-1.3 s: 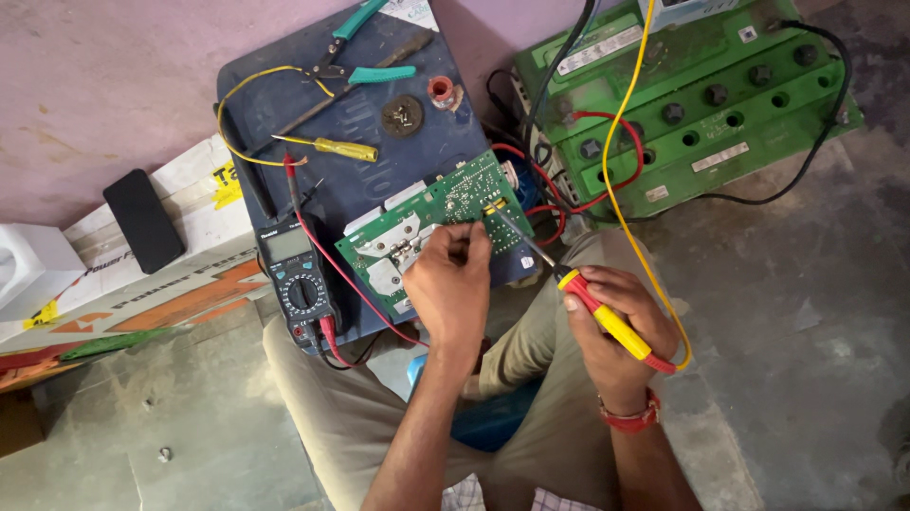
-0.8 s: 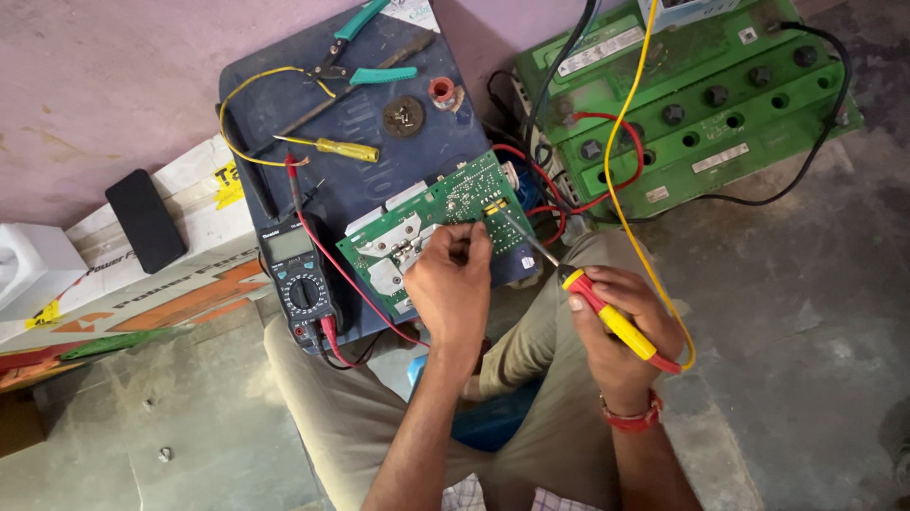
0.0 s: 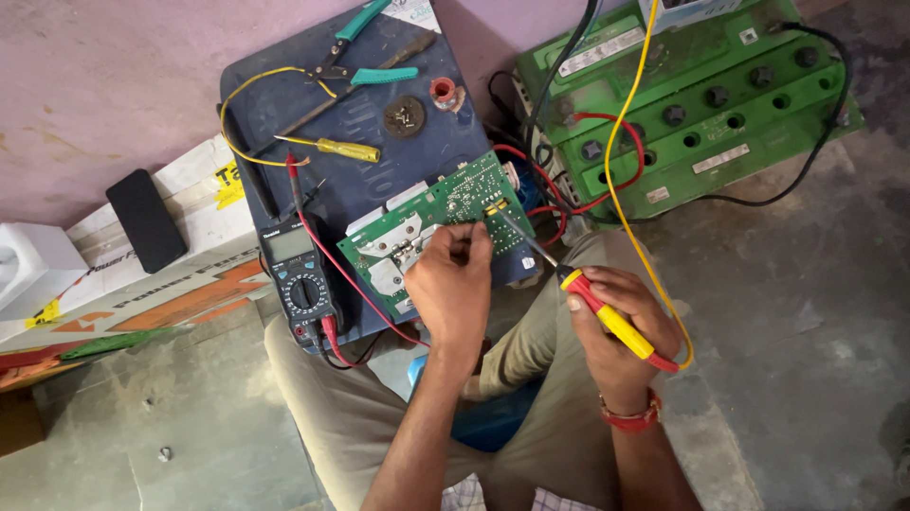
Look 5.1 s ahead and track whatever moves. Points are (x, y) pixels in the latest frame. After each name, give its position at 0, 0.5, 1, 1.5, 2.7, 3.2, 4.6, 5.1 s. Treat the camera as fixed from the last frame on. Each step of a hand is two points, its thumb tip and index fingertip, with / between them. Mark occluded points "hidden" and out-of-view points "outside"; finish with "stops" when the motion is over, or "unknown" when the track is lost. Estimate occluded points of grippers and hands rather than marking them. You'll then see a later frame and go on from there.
red and yellow soldering iron: (594, 301) (597, 304) (597, 303) (593, 304) (604, 303) (671, 256) (667, 253) (663, 254)
left hand: (481, 227)/(473, 234) (480, 227)/(474, 233) (480, 226)/(474, 234) (480, 226)/(474, 234) (480, 226)/(474, 232) (482, 223)/(474, 229) (488, 230)/(478, 228) (484, 232)/(470, 215)
right hand: (571, 295)/(596, 287) (574, 296)/(598, 289) (573, 296)/(598, 289) (568, 297)/(593, 289) (579, 297)/(605, 292) (683, 264)/(684, 254) (682, 259)/(680, 248) (678, 261)/(677, 247)

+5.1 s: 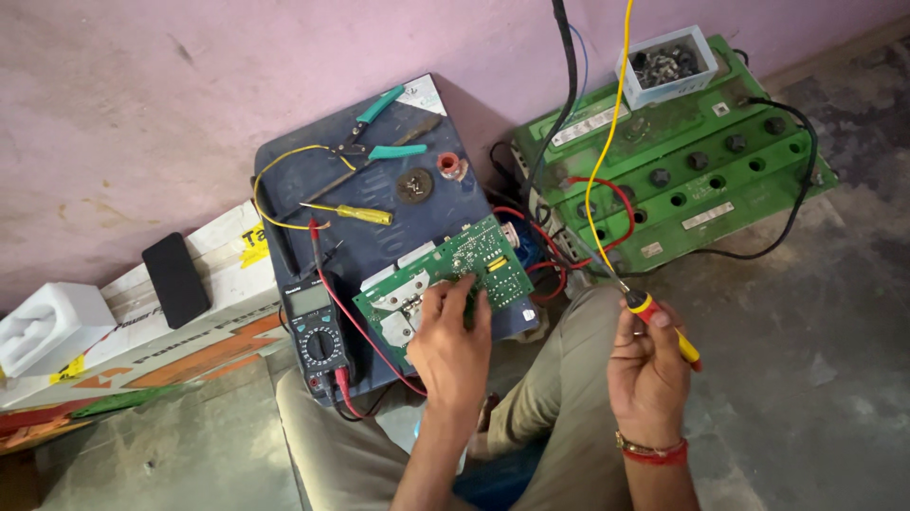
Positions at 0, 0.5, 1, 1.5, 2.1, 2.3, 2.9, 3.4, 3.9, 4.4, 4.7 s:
left hand: (481, 293)/(468, 278) (481, 289)/(476, 282) (480, 285)/(475, 281) (466, 289)/(477, 270) (498, 313)/(482, 310) (498, 312)/(476, 306) (514, 343)/(498, 318) (513, 340)/(503, 319) (502, 345)/(502, 335) (489, 338)/(493, 335) (478, 335)/(484, 334)
right hand: (663, 319)/(661, 306) (663, 319)/(659, 305) (661, 320)/(658, 309) (658, 320)/(653, 308) (657, 319)/(653, 307) (658, 319)/(653, 306) (657, 320)/(652, 308) (656, 319)/(652, 307) (659, 320)/(656, 309) (653, 321)/(650, 311) (649, 325)/(643, 312)

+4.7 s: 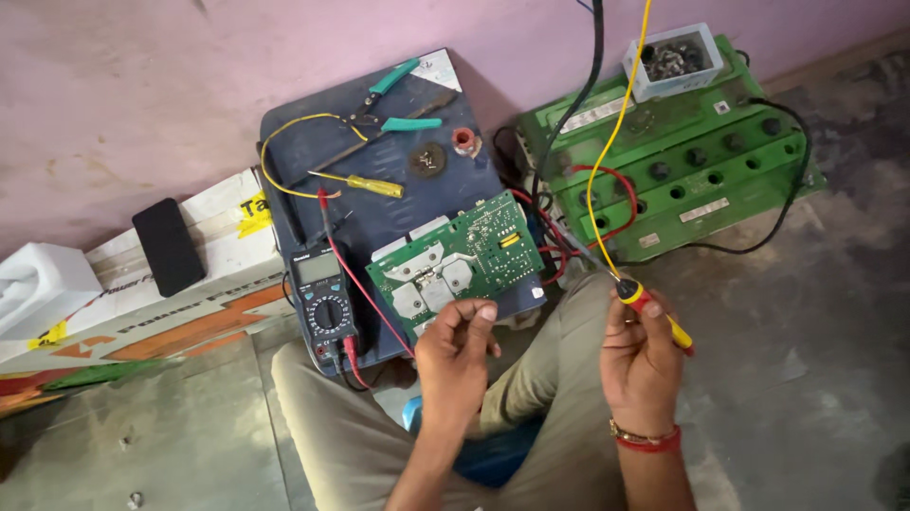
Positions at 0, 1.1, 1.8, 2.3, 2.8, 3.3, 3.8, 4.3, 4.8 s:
red and yellow soldering iron: (640, 299) (586, 346) stops
left hand: (489, 310)/(494, 310) (460, 265)/(454, 266) (463, 273)/(456, 269) stops
right hand: (655, 308)/(649, 296) (572, 341)/(593, 332) (572, 348)/(596, 339) (566, 351)/(589, 339) stops

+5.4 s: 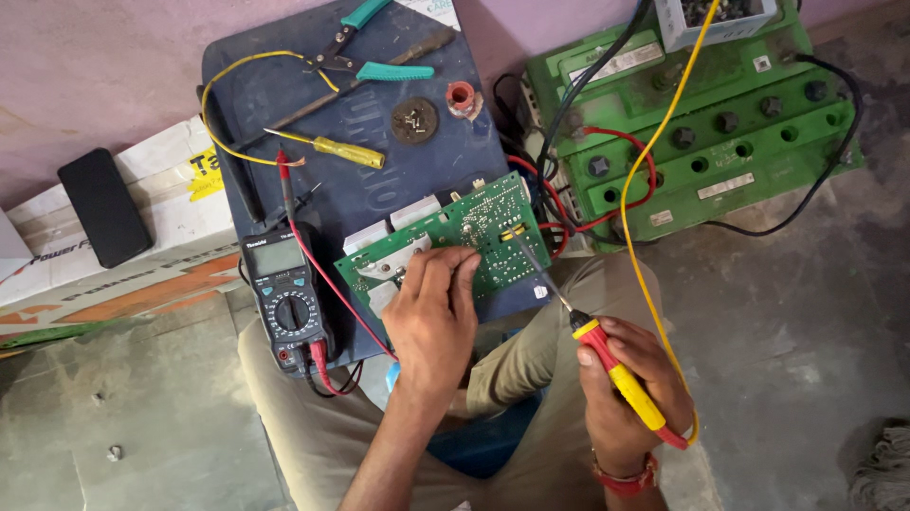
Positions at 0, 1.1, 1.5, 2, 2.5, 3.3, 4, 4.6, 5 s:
red and yellow soldering iron: (603, 352) (602, 351) (603, 351) (604, 351) (603, 352) (670, 308) (678, 305) (665, 317) (657, 310)
right hand: (582, 345)/(615, 341) (583, 345)/(615, 340) (585, 343)/(616, 340) (583, 343)/(614, 340) (588, 345)/(617, 340) (703, 302)/(680, 317) (711, 315)/(693, 306) (689, 328)/(676, 309) (677, 324)/(673, 308)

